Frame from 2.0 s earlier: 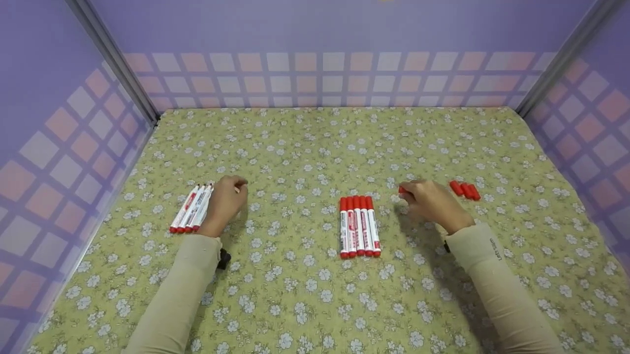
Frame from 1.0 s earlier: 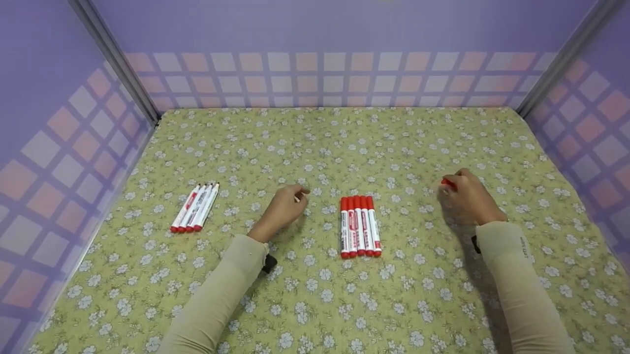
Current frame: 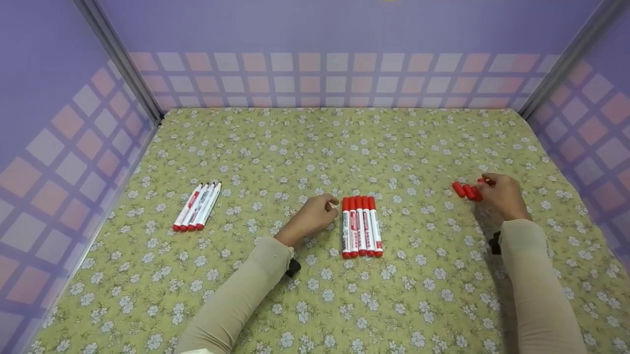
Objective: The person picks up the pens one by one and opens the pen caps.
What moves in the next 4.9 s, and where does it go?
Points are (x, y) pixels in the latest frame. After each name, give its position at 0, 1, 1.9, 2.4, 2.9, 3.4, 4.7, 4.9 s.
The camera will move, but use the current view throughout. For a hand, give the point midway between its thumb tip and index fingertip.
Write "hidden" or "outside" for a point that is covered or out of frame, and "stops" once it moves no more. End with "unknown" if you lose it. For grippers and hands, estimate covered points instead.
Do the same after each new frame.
red pen cap: (482, 180) (482, 191) stops
white marker with red end: (346, 232) (346, 233) (344, 234) (340, 234) (339, 234) (339, 234) (346, 201) (347, 200)
red pen cap: (345, 204) (346, 204) (346, 203) (344, 202) (343, 201) (345, 202) (357, 197) (359, 196)
left hand: (336, 202) (343, 204) (343, 205) (346, 210) (342, 210) (344, 213) (347, 195) (348, 195)
right hand: (474, 175) (478, 185) (478, 187) (479, 187) (478, 186) (480, 184) (435, 168) (419, 170)

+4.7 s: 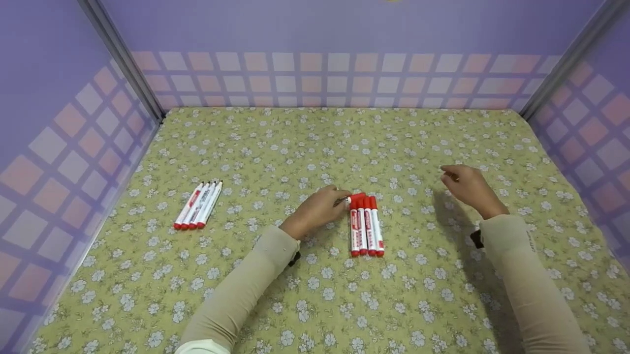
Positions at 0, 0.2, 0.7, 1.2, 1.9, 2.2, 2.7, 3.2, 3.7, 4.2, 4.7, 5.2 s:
white marker with red end: (346, 201) (348, 200) (347, 202) (348, 201) (350, 200) (350, 200) (350, 200) (351, 201) (349, 202) (348, 201) (340, 197) (326, 194)
left hand: (348, 195) (349, 195) (352, 197) (354, 196) (357, 195) (355, 194) (354, 194) (352, 198) (349, 202) (349, 201) (336, 201) (326, 193)
right hand: (436, 168) (420, 170) (382, 182) (363, 191) (352, 197) stops

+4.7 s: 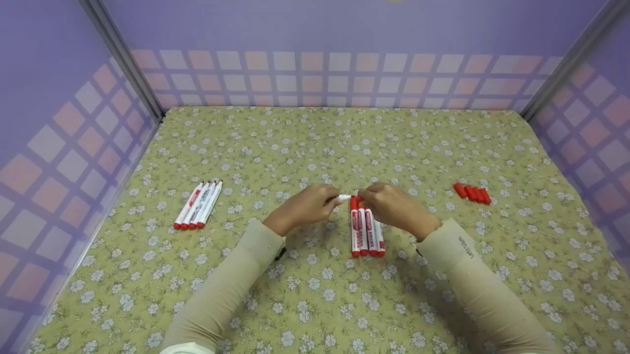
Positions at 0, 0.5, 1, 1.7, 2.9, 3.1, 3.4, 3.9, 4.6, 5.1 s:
white marker with red end: (341, 198) (327, 194) (305, 185) (268, 174) (217, 175) (210, 177) (199, 180) (191, 186) (190, 195) (189, 195)
left hand: (337, 201) (327, 194) (308, 186) (271, 171) (217, 170) (209, 172) (197, 175) (190, 179) (188, 183) (188, 185)

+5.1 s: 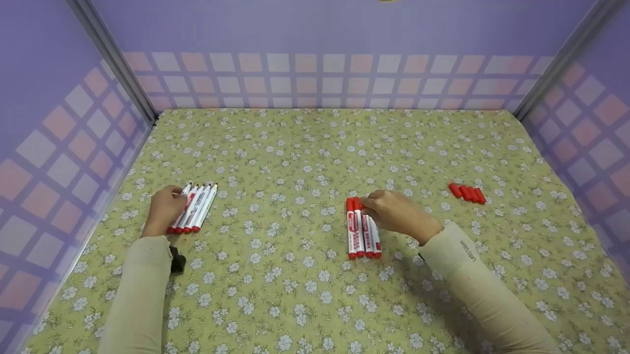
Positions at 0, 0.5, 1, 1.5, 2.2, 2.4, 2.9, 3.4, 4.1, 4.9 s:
white marker with red end: (183, 199) (183, 199) (179, 204) (175, 210) stops
red pen cap: (359, 203) (359, 202) (363, 200) (375, 194) (411, 186) (421, 184) (446, 178) (467, 177) (486, 185) (486, 194)
left hand: (182, 188) (180, 190) (189, 185) (219, 180) (276, 190) (290, 193) (320, 200) (339, 202) (345, 202) (346, 209)
right hand: (358, 208) (356, 206) (359, 203) (369, 195) (405, 187) (413, 186) (437, 176) (459, 174) (478, 181) (479, 187)

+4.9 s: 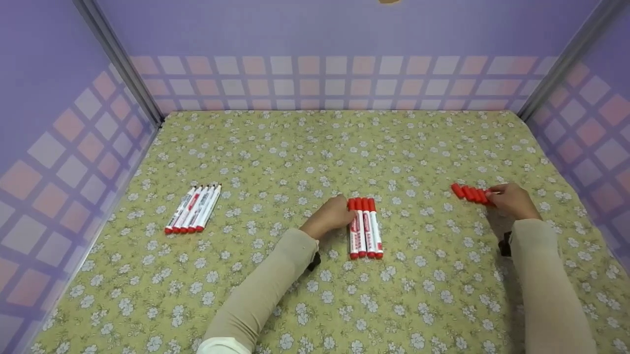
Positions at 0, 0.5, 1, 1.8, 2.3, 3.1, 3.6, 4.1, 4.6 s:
white marker with red end: (353, 234) (353, 234) (348, 234) (344, 233) (341, 230) (344, 203) (342, 201) (342, 196) (348, 199)
red pen cap: (351, 204) (353, 203) (353, 204) (351, 201) (349, 200) (354, 198) (354, 198) (357, 195) (364, 199)
left hand: (348, 209) (349, 210) (348, 210) (344, 208) (340, 206) (345, 198) (344, 197) (346, 194) (352, 197)
right hand: (482, 188) (482, 189) (481, 190) (482, 190) (484, 182) (464, 171) (439, 168) (400, 175) (371, 189)

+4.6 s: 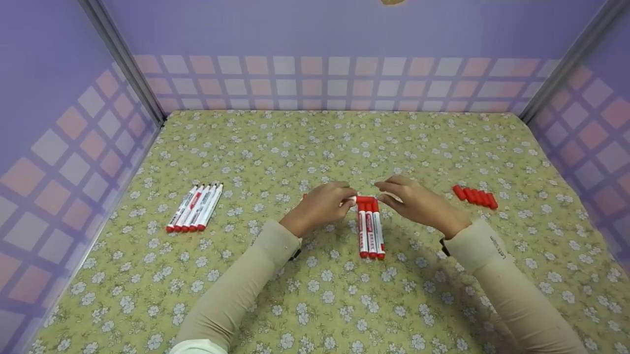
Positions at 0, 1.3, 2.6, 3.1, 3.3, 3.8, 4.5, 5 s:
white marker with red end: (349, 200) (351, 201) (348, 201) (340, 197) (333, 196) (312, 192) (276, 183) (247, 177)
left hand: (353, 197) (354, 198) (351, 200) (338, 200) (333, 197) (313, 190) (278, 182) (249, 174)
right hand: (373, 190) (355, 202) (354, 201) (357, 203) stops

